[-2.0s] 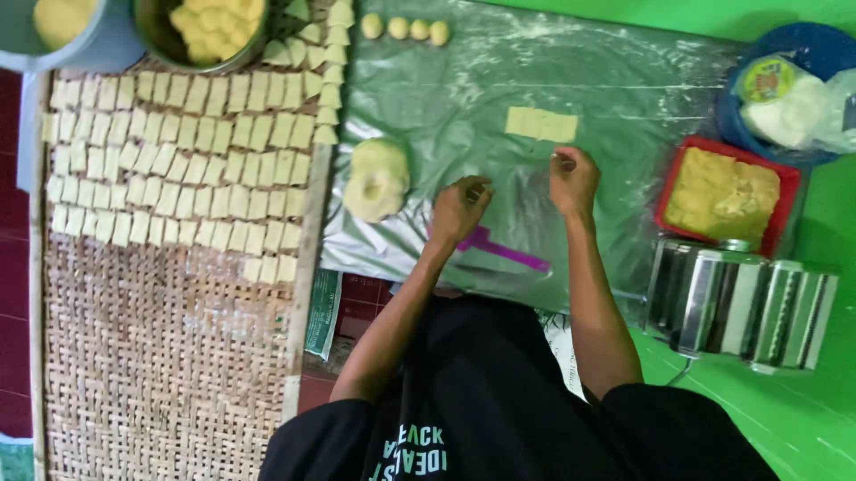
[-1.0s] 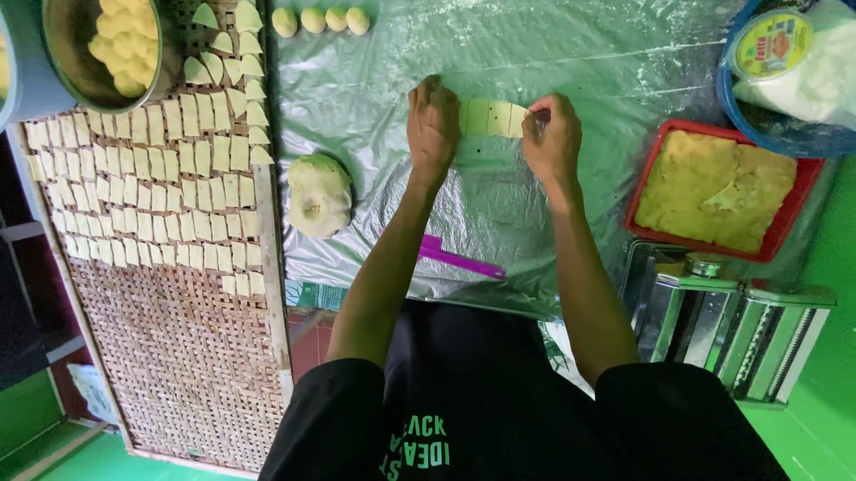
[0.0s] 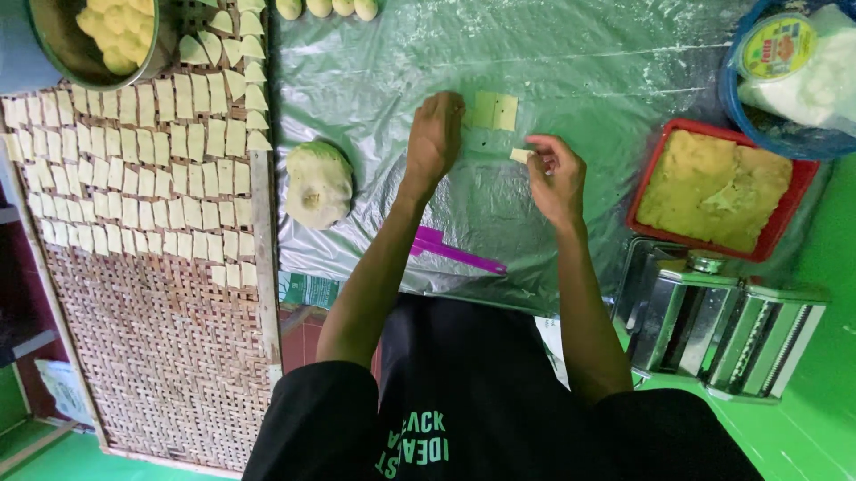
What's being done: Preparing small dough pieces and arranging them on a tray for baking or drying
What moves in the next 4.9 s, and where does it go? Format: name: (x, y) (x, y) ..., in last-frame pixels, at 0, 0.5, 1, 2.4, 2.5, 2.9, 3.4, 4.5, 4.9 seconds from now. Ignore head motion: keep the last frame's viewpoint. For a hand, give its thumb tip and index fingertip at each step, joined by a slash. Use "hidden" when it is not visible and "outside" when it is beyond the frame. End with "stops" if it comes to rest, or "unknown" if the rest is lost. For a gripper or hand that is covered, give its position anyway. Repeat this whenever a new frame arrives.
rectangular dough piece: (520, 155) (483, 186) (298, 316) (228, 313) (221, 316) stops
rectangular dough piece: (467, 116) (414, 192) (320, 324) (246, 327) (238, 334) (220, 334) (209, 325) (223, 296) (169, 262)
left hand: (465, 108)/(462, 107) (389, 195)/(385, 188) (280, 339)/(286, 328) (220, 344)/(221, 338) (212, 353)/(211, 344) (182, 362)/(184, 350) (178, 351)/(182, 341) (208, 324)/(202, 324) (199, 340)/(190, 337)
right hand: (532, 158)/(527, 142) (480, 191)/(476, 184) (278, 330)/(272, 324) (216, 321)/(208, 316) (206, 321)/(201, 316) (197, 332)/(192, 335) (172, 358)/(172, 350) (201, 310)/(196, 311) (210, 327)/(202, 322)

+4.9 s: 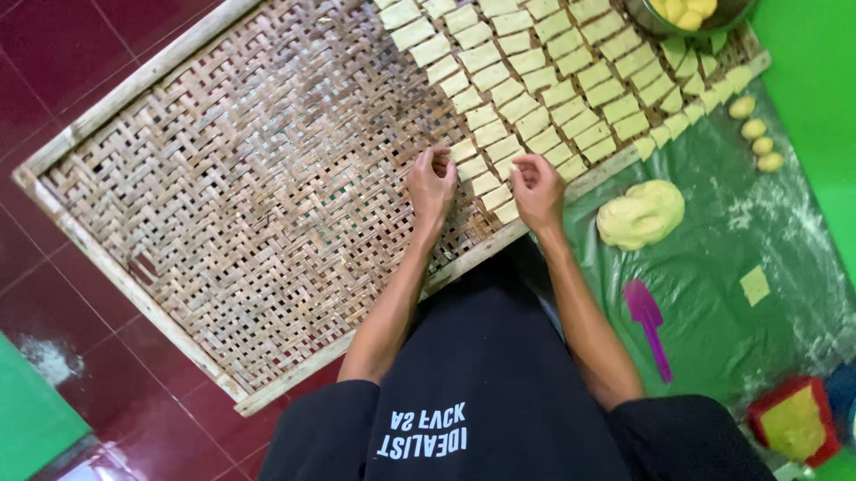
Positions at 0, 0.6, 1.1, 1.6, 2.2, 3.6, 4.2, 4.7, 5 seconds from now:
rectangular dough piece: (758, 293) (758, 293) (758, 293) (758, 293) (759, 250) (727, 281) (630, 232) (507, 158) (485, 108)
rectangular dough piece: (752, 278) (752, 278) (752, 278) (752, 278) (749, 242) (751, 254) (604, 255) (501, 188) (477, 136)
left hand: (453, 165)/(450, 154) (612, 238)/(612, 233) (711, 260)/(705, 256) (743, 236)/(761, 225) (744, 234)/(748, 225) (782, 253)/(782, 247) (635, 231)/(633, 234) (528, 167)/(523, 163) (492, 115)/(488, 119)
right hand: (514, 173)/(514, 164) (648, 264)/(653, 257) (727, 279)/(733, 274) (751, 257)/(765, 255) (749, 250)/(760, 253) (771, 289)/(783, 282) (686, 241)/(695, 219) (546, 157)/(549, 135) (511, 97)/(512, 87)

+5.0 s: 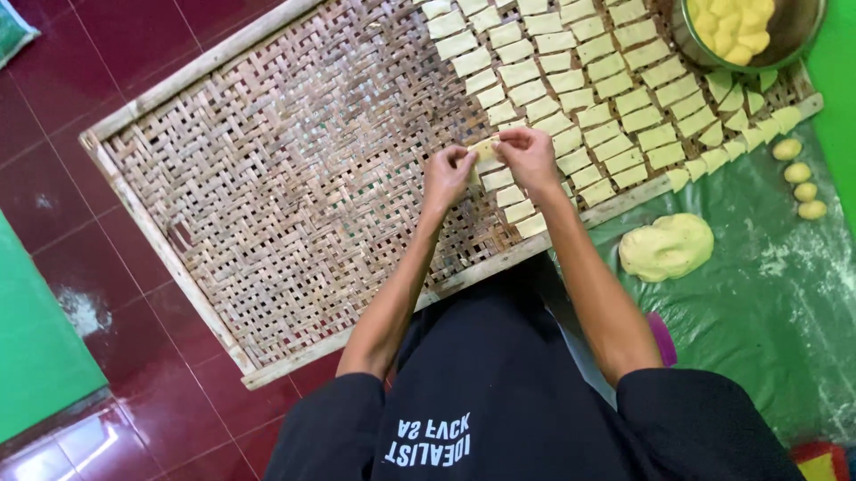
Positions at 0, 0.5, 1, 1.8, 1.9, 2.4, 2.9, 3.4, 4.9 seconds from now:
rectangular dough piece: (472, 174) (461, 160) (461, 160) (468, 135) (470, 132) (466, 128) (466, 114) stops
left hand: (478, 158)/(476, 161) (466, 146)/(463, 149) (465, 150)/(464, 152) (458, 122)/(451, 110) (457, 124)/(450, 113) (452, 127)/(449, 116) (450, 131)/(443, 115) (511, 215)/(511, 209) (768, 262)/(784, 233)
right hand: (493, 145)/(496, 135) (490, 139)/(486, 132) (492, 140)/(494, 133) (468, 132)/(469, 123) (470, 124)/(472, 118) (476, 120)/(471, 110) (491, 118)/(488, 108) (554, 208)/(553, 202) (820, 243)/(831, 239)

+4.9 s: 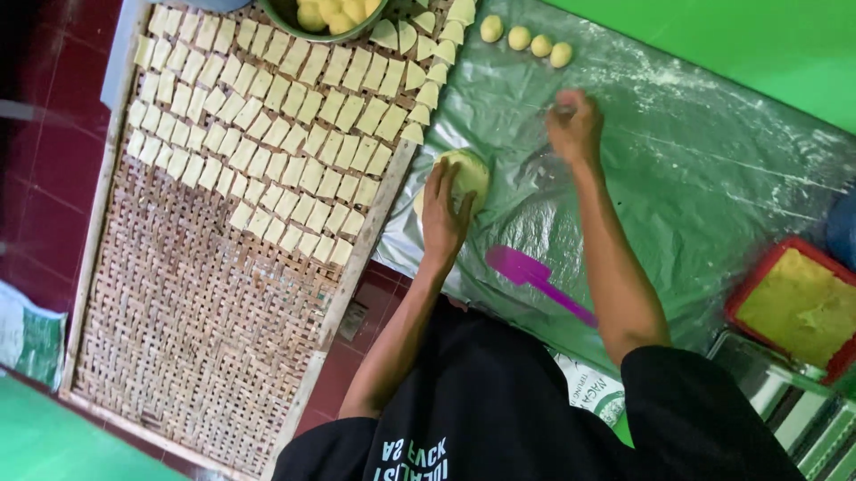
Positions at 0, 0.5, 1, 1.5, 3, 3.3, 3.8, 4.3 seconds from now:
small dough ball: (560, 55) (579, 62) (509, 196) (385, 311) (339, 352) stops
left hand: (473, 194)/(457, 166) (489, 187)/(471, 158) (468, 206)/(455, 186) (385, 321)/(386, 313) (340, 372)/(343, 357) (342, 368)/(341, 360) (322, 363)/(330, 359) (316, 355)/(329, 353)
right hand: (550, 112)/(557, 99) (571, 70)/(579, 45) (503, 204)/(511, 187) (367, 339)/(347, 313) (292, 387)/(285, 368) (284, 387)/(281, 369) (304, 378)/(286, 361) (294, 387)/(282, 363)

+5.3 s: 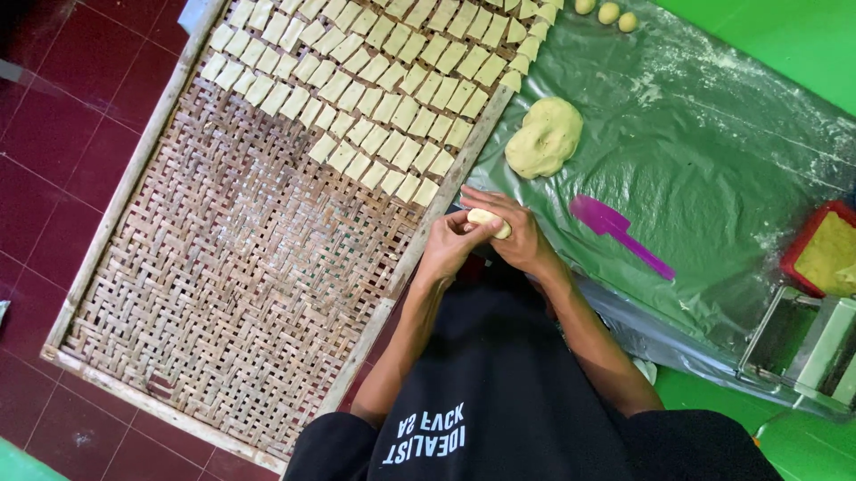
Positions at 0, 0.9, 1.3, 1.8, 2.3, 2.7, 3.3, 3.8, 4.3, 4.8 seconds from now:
small dough ball: (488, 222) (475, 223) (480, 225) (474, 222) (479, 225) (478, 223) (474, 227) (474, 224) (476, 217) (578, 226)
left hand: (494, 225)/(487, 223) (490, 229)/(478, 231) (478, 215)/(479, 217) (490, 227)/(478, 226) (474, 217)/(474, 219) (491, 232)/(479, 226) (481, 222)/(476, 225) (468, 217)/(467, 217) (485, 215)/(478, 209) (562, 223)/(568, 216)
right hand: (465, 227)/(461, 200) (455, 229)/(453, 200) (461, 233)/(457, 195) (458, 230)/(459, 193) (462, 231)/(457, 198) (456, 229)/(455, 196) (455, 234)/(453, 197) (461, 232)/(454, 203) (480, 231)/(473, 199) (589, 226)/(581, 210)

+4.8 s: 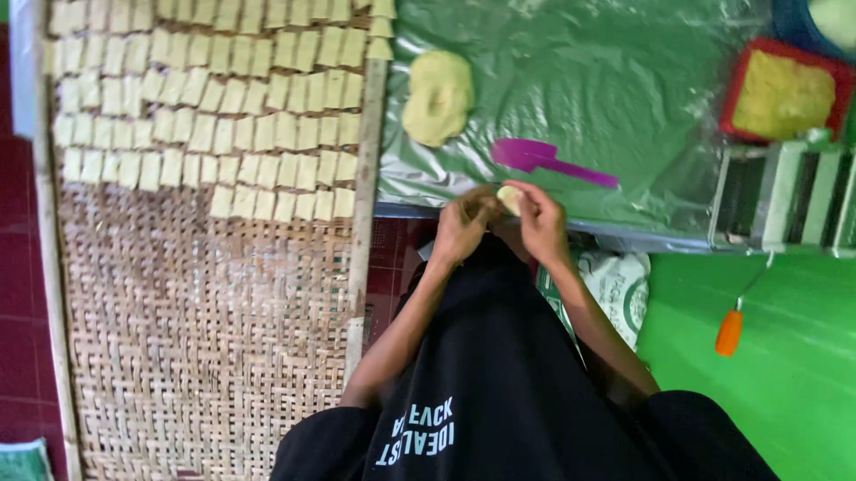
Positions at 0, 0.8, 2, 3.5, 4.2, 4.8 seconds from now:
small dough ball: (510, 200) (533, 142) (688, 117) (614, 145) (599, 129) (568, 119)
purple plastic spatula: (552, 163) (552, 163) (607, 82) (663, 29) stops
left hand: (490, 205)/(496, 194) (522, 163)/(526, 139) (568, 96)/(565, 92) (550, 122)/(549, 115) (572, 122)/(565, 119) (606, 93)/(561, 92)
right hand: (520, 197)/(507, 183) (536, 142)/(528, 134) (698, 110)/(701, 104) (622, 131)/(610, 152) (590, 107)/(592, 93) (591, 110)/(581, 122)

